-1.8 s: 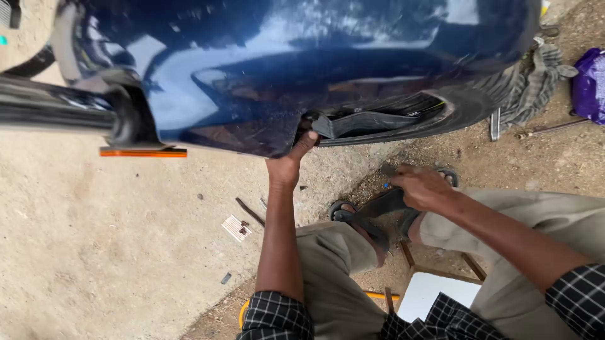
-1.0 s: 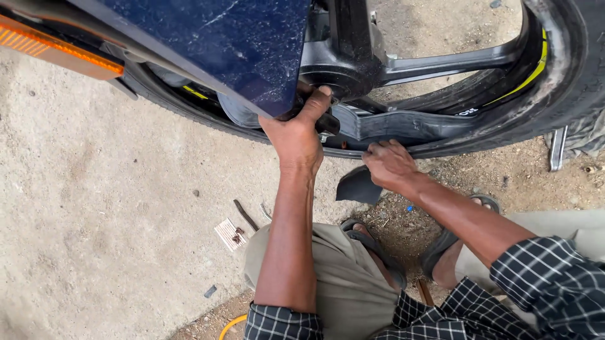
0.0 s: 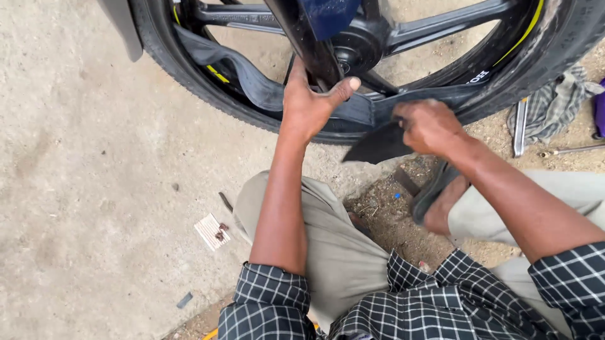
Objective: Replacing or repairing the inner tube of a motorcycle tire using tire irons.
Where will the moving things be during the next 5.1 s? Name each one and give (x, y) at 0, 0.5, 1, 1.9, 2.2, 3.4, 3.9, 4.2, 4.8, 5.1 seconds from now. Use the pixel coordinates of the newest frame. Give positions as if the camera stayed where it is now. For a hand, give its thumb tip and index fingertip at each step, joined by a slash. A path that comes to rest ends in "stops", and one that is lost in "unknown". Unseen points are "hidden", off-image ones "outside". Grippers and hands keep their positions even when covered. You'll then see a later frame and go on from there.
black rubber patch: (378, 144) (364, 122) (362, 122) (361, 129) hidden hidden hidden hidden hidden hidden
grey rubber inner tube: (352, 109) (352, 109) (352, 109) (352, 109) (352, 109) (351, 119) (331, 114) (331, 119) (349, 131) (352, 131)
left hand: (354, 79)/(325, 61) (329, 125)/(319, 119) (335, 138)/(326, 125) (332, 138)/(336, 140) (347, 156)/(346, 133) (358, 165)/(356, 133) (362, 161)/(352, 138) (358, 160)/(349, 142) (321, 112)/(319, 110) (324, 123)/(328, 115)
right hand: (410, 129)/(395, 120) (391, 120)/(389, 107) (393, 121)/(396, 94) (384, 142)/(378, 139) (385, 147)/(374, 135) (370, 122)/(358, 102) (356, 125)/(363, 117) (366, 127)/(354, 120) (378, 138)/(373, 117) (390, 132)/(372, 121)

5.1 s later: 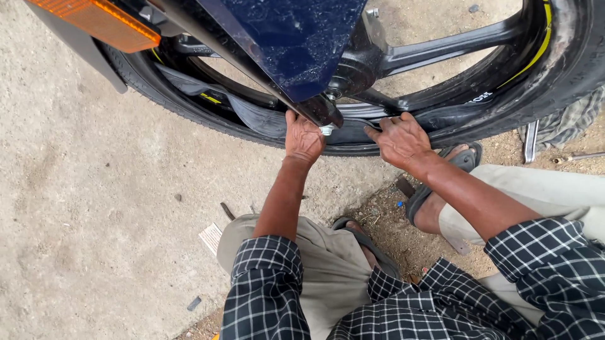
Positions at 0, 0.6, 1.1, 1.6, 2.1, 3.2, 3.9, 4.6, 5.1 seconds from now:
grey rubber inner tube: (350, 132) (348, 135) (347, 137) (343, 133) (346, 139) (344, 140) (352, 146) (359, 140) (361, 145)
left hand: (317, 129)/(322, 120) (328, 143)/(326, 142) (326, 137)/(325, 129) (316, 143)/(327, 129) (316, 142)/(330, 129) (320, 140)/(326, 130) (334, 148)/(333, 138) (330, 149)/(332, 128) (335, 149)/(333, 129)
right hand: (384, 137)/(366, 126) (378, 141)/(366, 130) (369, 164)/(365, 129) (383, 149)/(365, 131) (381, 160)/(363, 131) (377, 147)/(362, 132) (386, 155)/(369, 134) (389, 160)/(388, 134) (390, 161)/(397, 149)

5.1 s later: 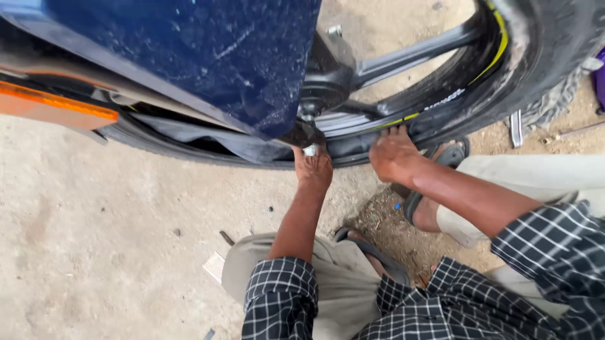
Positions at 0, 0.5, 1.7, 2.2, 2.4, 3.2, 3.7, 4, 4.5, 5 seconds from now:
grey rubber inner tube: (348, 146) (347, 142) (337, 127) (346, 129) (342, 129) (303, 139) (307, 144) (305, 149) (319, 152) (308, 150)
motorcycle front wheel with tire: (323, 87) (323, 87) (302, 83) (315, 88) stops
left hand: (323, 153)/(319, 134) (316, 148)/(308, 130) (299, 173)/(291, 146) (322, 135)/(310, 116) (332, 137)/(319, 122) (287, 153)/(281, 132) (300, 164)/(279, 134) (306, 172)/(278, 144) (307, 163)/(291, 151) (291, 166)/(282, 144)
right hand: (378, 159)/(383, 145) (405, 165)/(397, 144) (443, 129)/(462, 124) (378, 136)/(379, 108) (354, 142)/(360, 116) (341, 140)/(313, 134) (342, 148)/(342, 152) (320, 169)/(305, 146) (332, 172)/(310, 147) (334, 173)/(329, 151)

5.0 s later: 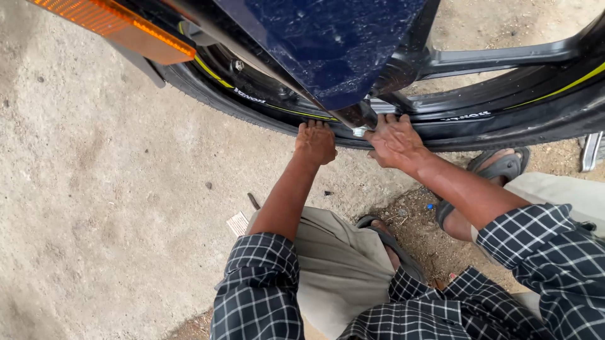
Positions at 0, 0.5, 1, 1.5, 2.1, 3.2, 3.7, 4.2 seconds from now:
grey rubber inner tube: (348, 133) (355, 137) (398, 127) (396, 126) (395, 134) hidden hidden hidden
left hand: (329, 146)/(324, 123) (341, 152)/(335, 146) (382, 146)/(378, 121) (389, 162)/(380, 122) (390, 154)/(386, 118) (343, 171)/(322, 135) (275, 238)/(284, 221) (333, 203)/(336, 192)
right hand: (372, 160)/(372, 138) (384, 149)/(369, 127) (421, 145)/(422, 126) (419, 148)/(417, 129) (414, 141)/(415, 132) outside unknown

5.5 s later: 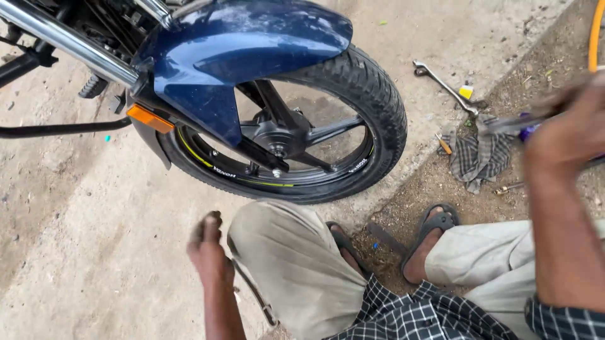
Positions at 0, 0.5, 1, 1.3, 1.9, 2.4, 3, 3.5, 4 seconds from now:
motorcycle front wheel with tire: (282, 135) (262, 132) (259, 125) (263, 121) (260, 131) (258, 139) (251, 140) (254, 132) (259, 133)
steel tire iron: (539, 118) (366, 170) (328, 146) (327, 143) (387, 120) (391, 122) (386, 175) (339, 175) (337, 171)
left hand: (220, 218)/(224, 213) (310, 92)/(307, 92) (314, 87)/(312, 87) (315, 86)/(312, 87) (312, 86)/(295, 91) (334, 97)/(313, 79) (329, 87)/(305, 72) (332, 88)/(306, 73) (336, 88)/(310, 72)
right hand: (540, 100)/(527, 109) (368, 181)/(360, 186) (328, 148)/(322, 157) (328, 144)/(319, 151) (387, 132)/(393, 136) (393, 139)/(396, 126) (385, 182)/(384, 180) (323, 183)/(322, 181) (338, 171)/(324, 178)

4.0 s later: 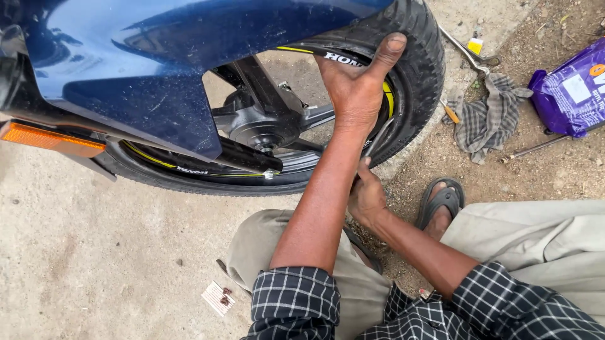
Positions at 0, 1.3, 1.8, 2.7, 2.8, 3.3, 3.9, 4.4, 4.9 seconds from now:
motorcycle front wheel with tire: (267, 123) (268, 123) (266, 118) (292, 107) (294, 108) (284, 105) (276, 106) (275, 109) (279, 105)
steel tire iron: (367, 161) (506, 92) (410, 126) (384, 144) (384, 143) (375, 155) (424, 160) (375, 160) (388, 171)
left hand: (396, 49)/(341, 24) (369, 47)/(319, 36) (281, 7)/(288, 17) outside outside outside outside outside (420, 4)/outside
right hand: (367, 160)/(348, 170) (484, 101)/(511, 96) (404, 138)/(413, 147) (385, 139)/(376, 152) (382, 143)/(373, 156) (373, 152)/(365, 164) (430, 147)/(420, 175) (370, 153)/(365, 162) (393, 144)/(386, 164)

